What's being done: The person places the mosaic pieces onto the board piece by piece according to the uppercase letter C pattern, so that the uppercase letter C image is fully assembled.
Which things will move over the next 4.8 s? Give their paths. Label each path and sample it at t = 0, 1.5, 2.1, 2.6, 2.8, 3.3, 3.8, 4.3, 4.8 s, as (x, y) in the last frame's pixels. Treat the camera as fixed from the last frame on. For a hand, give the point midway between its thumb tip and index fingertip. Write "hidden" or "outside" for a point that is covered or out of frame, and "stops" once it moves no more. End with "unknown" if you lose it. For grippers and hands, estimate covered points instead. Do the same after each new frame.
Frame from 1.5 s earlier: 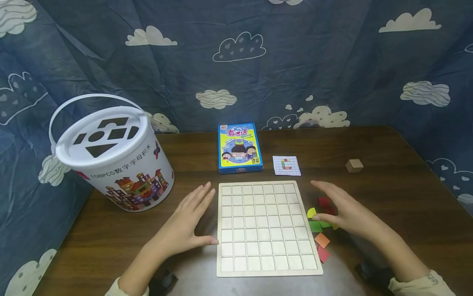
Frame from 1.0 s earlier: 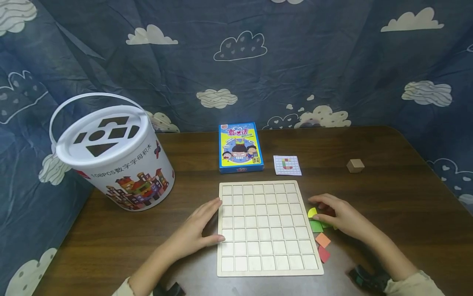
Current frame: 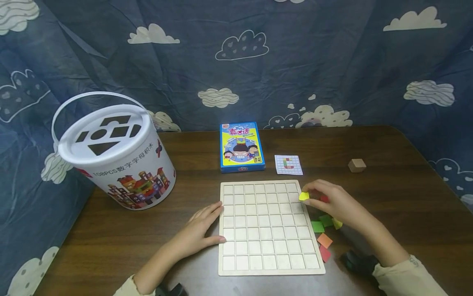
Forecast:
yellow quarter-circle tile: (304, 197) (251, 199) stops
red square tile: (325, 199) (325, 199) (325, 199) (325, 199) (324, 199) (322, 200) (321, 201) (317, 200) (292, 189)
right hand: (309, 197) (256, 197) (256, 200) (267, 189) (281, 186) (316, 194) (320, 200) (320, 200) (297, 191)

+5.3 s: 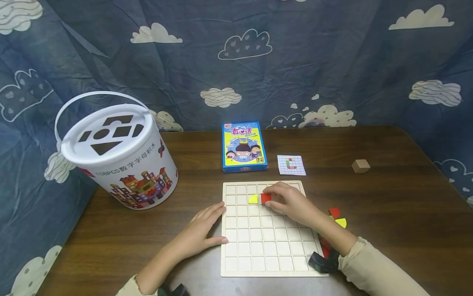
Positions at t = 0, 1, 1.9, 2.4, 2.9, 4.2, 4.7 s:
yellow quarter-circle tile: (341, 223) (341, 223) (341, 223) (341, 223) (342, 227) (277, 197) (276, 198)
right hand: (270, 198) (270, 199) (330, 208) (341, 224) (341, 228) (281, 198) (281, 197)

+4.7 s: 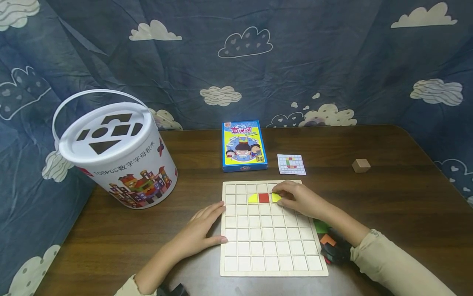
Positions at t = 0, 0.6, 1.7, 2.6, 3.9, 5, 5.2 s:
green square tile: hidden hidden (329, 221) (323, 209) (255, 208) stops
right hand: (280, 197) (280, 199) (330, 216) (327, 210) (260, 207) (264, 207) (274, 202)

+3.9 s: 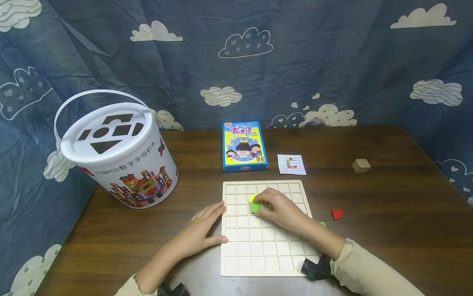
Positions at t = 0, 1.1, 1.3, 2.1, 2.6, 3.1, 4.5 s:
green square tile: (323, 224) hidden hidden (321, 226) (320, 224) (319, 215) (257, 221)
right hand: (260, 207) (264, 207) (274, 202) (321, 223) (322, 225) (322, 216) (262, 220)

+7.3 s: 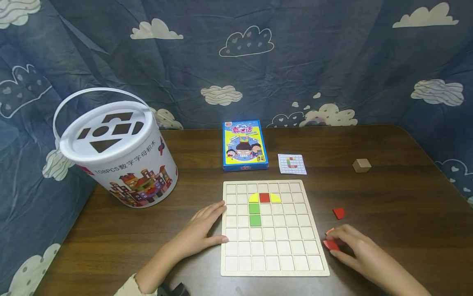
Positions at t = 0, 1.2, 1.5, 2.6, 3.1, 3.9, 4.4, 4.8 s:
red quarter-circle tile: (331, 245) (258, 235) stops
orange square tile: (330, 232) (330, 232) (330, 232) (330, 232) (330, 232) (328, 235) (296, 230) (274, 232)
right hand: (331, 245) (262, 234) (261, 233) (313, 225) (335, 237) (330, 235) (299, 231) (278, 232)

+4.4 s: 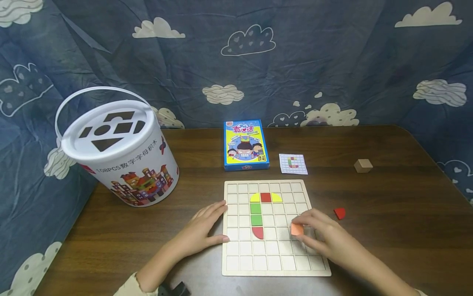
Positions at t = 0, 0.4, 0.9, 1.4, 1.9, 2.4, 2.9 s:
orange square tile: (297, 229) (275, 232) (270, 233) stops
right hand: (300, 231) (279, 232) (275, 232) (297, 223) (337, 212) (342, 213) (334, 217)

